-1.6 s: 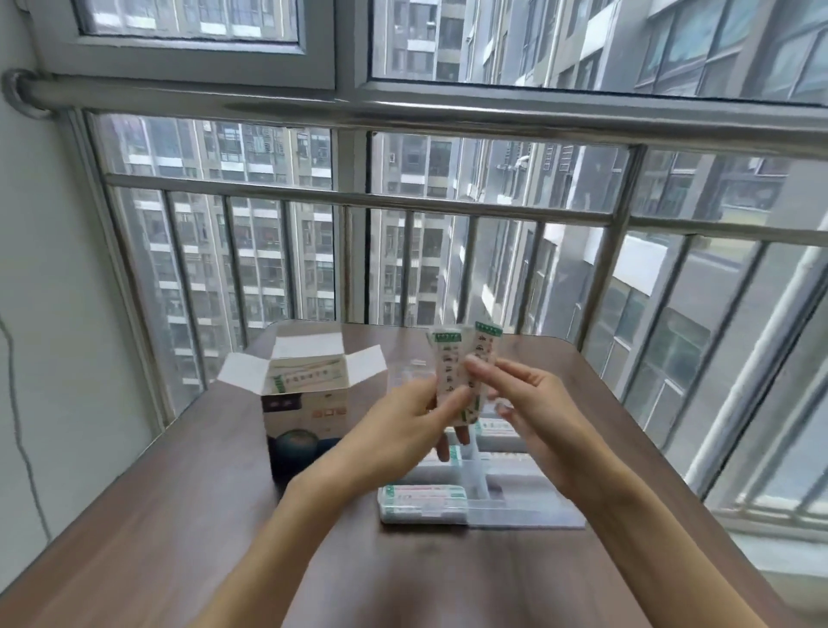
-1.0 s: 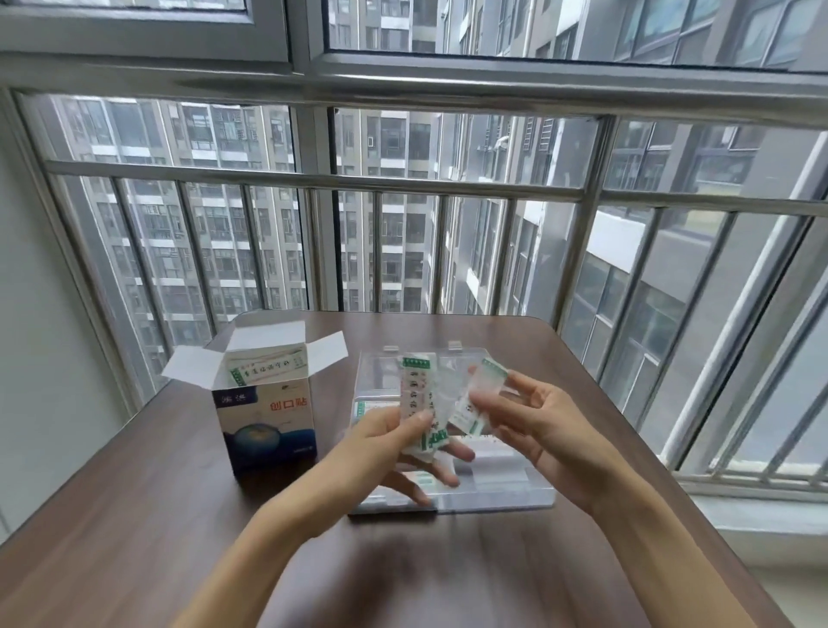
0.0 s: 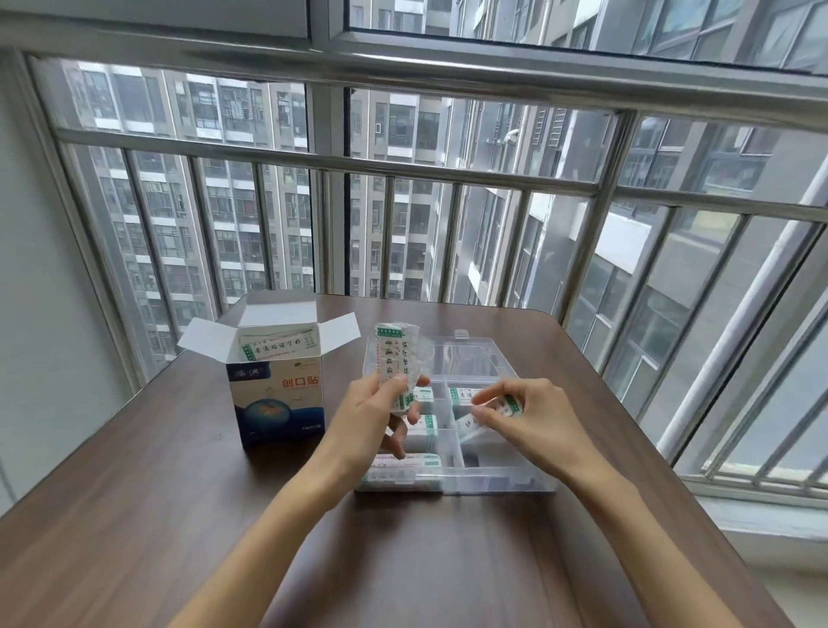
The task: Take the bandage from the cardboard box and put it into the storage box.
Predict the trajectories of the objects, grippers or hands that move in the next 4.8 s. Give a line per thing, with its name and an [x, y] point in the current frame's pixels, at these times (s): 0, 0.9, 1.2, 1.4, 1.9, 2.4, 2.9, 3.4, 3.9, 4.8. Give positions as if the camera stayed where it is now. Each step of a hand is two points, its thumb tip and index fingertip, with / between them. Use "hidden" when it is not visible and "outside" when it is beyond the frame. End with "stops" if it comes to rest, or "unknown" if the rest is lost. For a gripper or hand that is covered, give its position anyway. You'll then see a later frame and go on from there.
single green and white wrapped bandage: hidden [467, 373] [469, 376] [460, 374] [459, 349] [448, 388] [490, 401] [488, 424] stops
bunch of green and white wrapped bandages: [396, 365] [422, 375] [432, 380] [420, 379] [409, 386] [410, 380] [379, 361] [395, 371] [465, 375] [517, 372]
left hand: [405, 370]/[433, 379] [429, 379]/[449, 376] [445, 387]/[459, 383] [432, 383]/[448, 381] [417, 392]/[443, 389] [431, 390]/[441, 397] [383, 356]/[413, 363] [387, 368]/[429, 378] [453, 365]/[469, 386] [490, 351]/[499, 352]
right hand: [470, 409]/[469, 406] [455, 379]/[445, 388] [456, 372]/[448, 392] [464, 379]/[458, 394] [475, 357]/[464, 332] [486, 366]/[449, 367] [507, 398]/[494, 379] [496, 425]/[488, 420] [467, 371]/[457, 371] [522, 366]/[520, 363]

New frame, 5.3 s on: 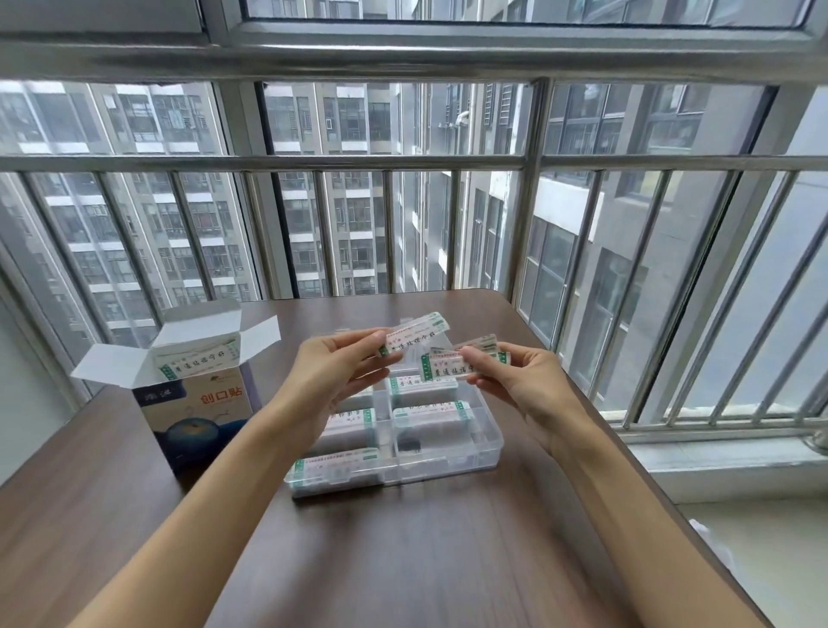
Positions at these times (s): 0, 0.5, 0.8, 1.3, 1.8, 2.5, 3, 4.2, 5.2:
open blue and cream cardboard bandage box: [194, 396] [194, 396] [194, 396] [194, 396] [194, 396] [194, 396] [194, 396] [193, 390] [154, 389]
bunch of green and white wrapped bandages: [449, 355] [446, 355] [430, 378] [426, 408] [432, 414] stops
left hand: [386, 334]/[396, 332] [419, 342]/[422, 342] [425, 359]/[419, 351] [410, 400]/[417, 399] [417, 399]/[405, 399] [405, 405]/[398, 412] [399, 403]/[395, 409] [152, 377]/[133, 342] [100, 381]/[114, 346]
right hand: [461, 353]/[461, 350] [464, 343]/[435, 343] [448, 372]/[436, 360] [433, 401]/[434, 396] [425, 410]/[435, 398] [472, 386]/[479, 397] [468, 406]/[481, 410] [230, 399]/[230, 391] [176, 415]/[185, 411]

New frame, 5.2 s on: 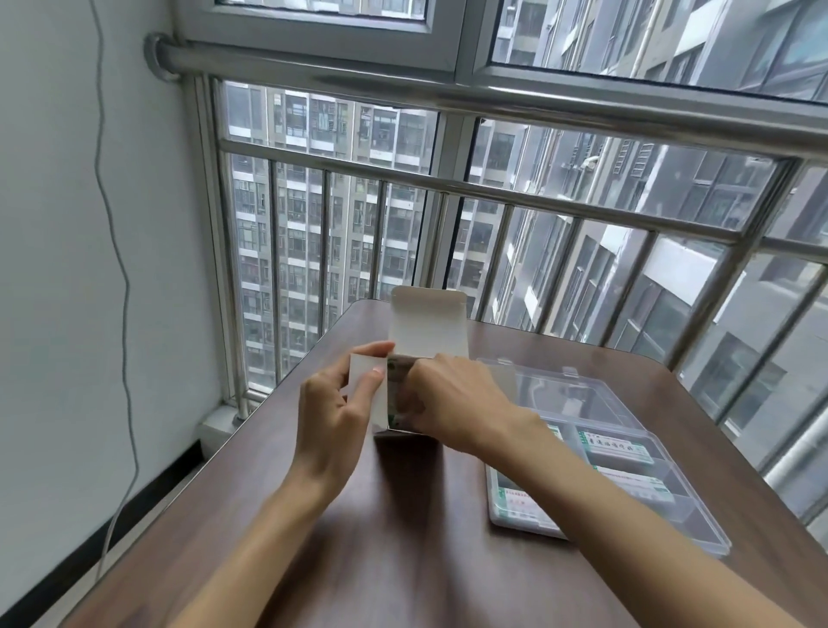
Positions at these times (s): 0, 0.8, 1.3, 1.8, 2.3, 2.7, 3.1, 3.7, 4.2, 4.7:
bunch of green and white wrapped bandages: hidden [425, 363] [481, 390] [608, 418] [649, 435] [657, 447] [666, 450] [645, 465] [635, 482] [634, 481]
left hand: [376, 364]/[397, 339] [372, 349]/[375, 331] [331, 318]/[309, 313] [599, 411]/[615, 433] [613, 421]/[654, 449] [630, 424]/[657, 453] [638, 414]/[651, 422] [630, 453]/[630, 444] [618, 458]/[623, 462] [612, 466]/[618, 466]
right hand: [401, 406]/[408, 405] [426, 347]/[415, 339] [490, 376]/[476, 366] [607, 411]/[599, 397] [650, 428]/[649, 414] [655, 436]/[649, 398] [669, 443]/[671, 422] [651, 457]/[646, 453] [648, 467]/[625, 470] [688, 479]/[661, 475]

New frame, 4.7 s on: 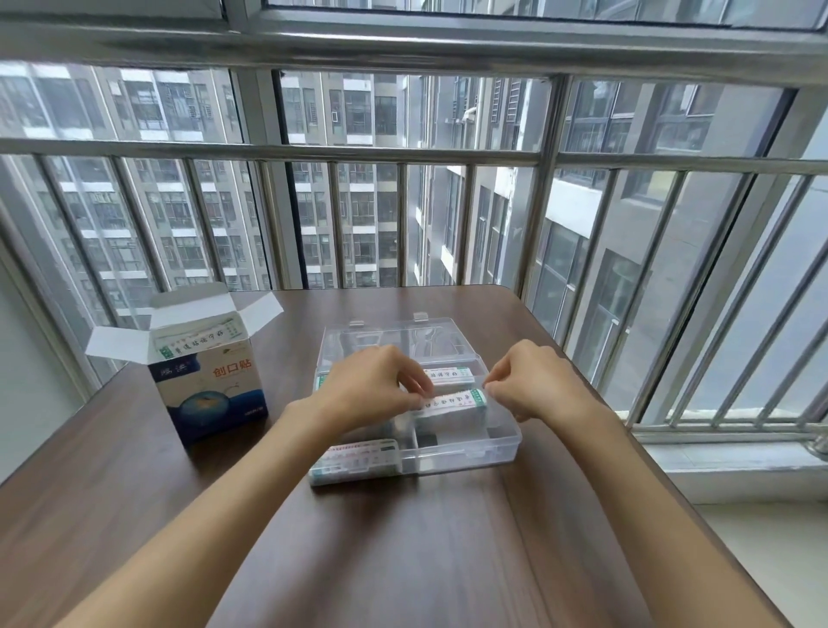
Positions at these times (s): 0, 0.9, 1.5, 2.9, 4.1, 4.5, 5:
open blue and cream cardboard bandage box: [207, 368] [207, 368] [201, 372] [182, 375] [195, 368] [207, 368] [207, 368]
bunch of green and white wrapped bandages: hidden hidden hidden [185, 315] [276, 287] [287, 322] [381, 339]
left hand: [429, 394]/[437, 392] [365, 348]/[371, 342] [148, 361]/[159, 364] [124, 342]/[137, 328] [192, 308]/[190, 309] [222, 279]/[237, 290] [382, 317]/[386, 343]
right hand: [496, 385]/[479, 388] [459, 355]/[467, 373] [246, 375]/[235, 365] [180, 320]/[170, 313] [260, 290]/[250, 289] [258, 330]/[249, 324] [388, 335]/[383, 356]

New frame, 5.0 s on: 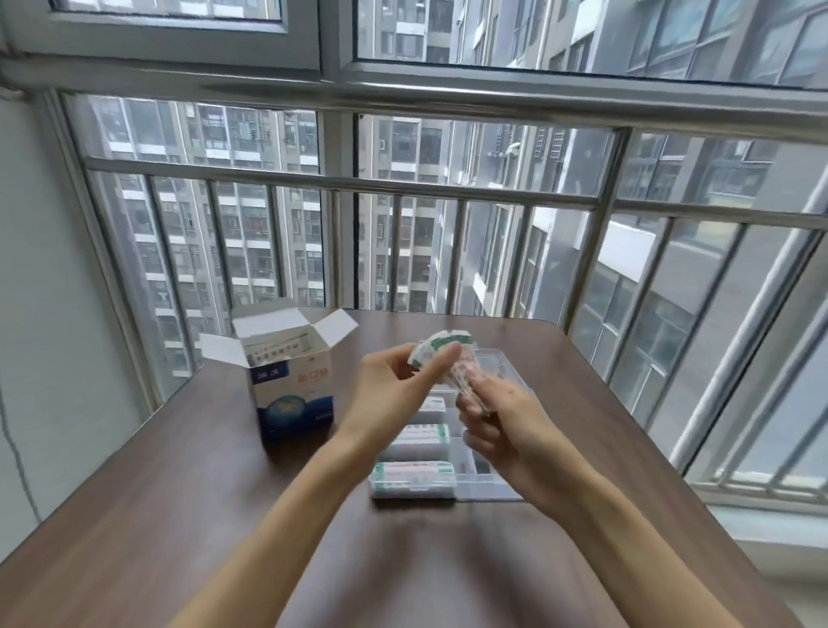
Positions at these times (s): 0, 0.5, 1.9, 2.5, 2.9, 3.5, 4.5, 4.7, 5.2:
bunch of green and white wrapped bandages: [455, 366] [528, 385] [514, 481] [520, 484] [519, 480] [519, 470] [509, 470] stops
left hand: [460, 347]/[460, 371] [498, 371]/[516, 374] [501, 479]/[501, 444] [497, 486]/[498, 458] [497, 487]/[500, 465] [499, 468]/[496, 450] [293, 324]/[278, 332] [236, 340]/[194, 337] [248, 383]/[270, 354]
right hand: [461, 364]/[457, 383] [531, 384]/[510, 399] [516, 467]/[514, 460] [535, 465]/[512, 472] [559, 438]/[546, 435] [544, 458]/[564, 463] [385, 388]/[386, 363] [307, 378]/[294, 314] [308, 435]/[296, 377]

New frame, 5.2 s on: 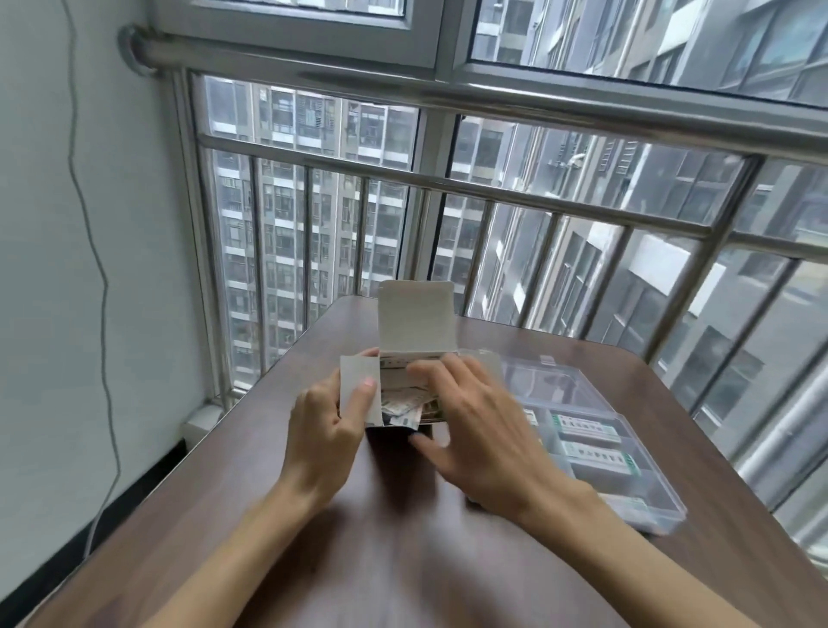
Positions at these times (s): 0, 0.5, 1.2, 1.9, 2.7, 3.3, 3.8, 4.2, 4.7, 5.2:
open blue and cream cardboard bandage box: [408, 382] [397, 376] [393, 385] stops
bunch of green and white wrapped bandages: hidden [400, 409] [429, 318] [519, 357] [574, 429] [566, 407] [581, 433] [558, 411] [541, 411] [546, 424]
single green and white wrapped bandage: hidden hidden hidden hidden hidden [640, 393] [594, 407] [631, 395] [620, 485] [605, 490]
left hand: [364, 375]/[383, 350] [356, 363]/[377, 342] [353, 350]/[367, 365] [505, 358]/[521, 361] [563, 433]/[584, 424] [559, 424]/[563, 398] [568, 442]/[582, 428] [544, 414]/[553, 390] [530, 412]/[540, 388] [532, 426]/[542, 403]
right hand: [413, 435]/[407, 376] [393, 422]/[405, 418] [428, 309]/[423, 305] [525, 348]/[502, 361] [605, 417]/[582, 424] [652, 397]/[636, 394] [617, 415]/[602, 408] [649, 409]/[651, 391] [629, 485]/[626, 472] [629, 497]/[603, 483]

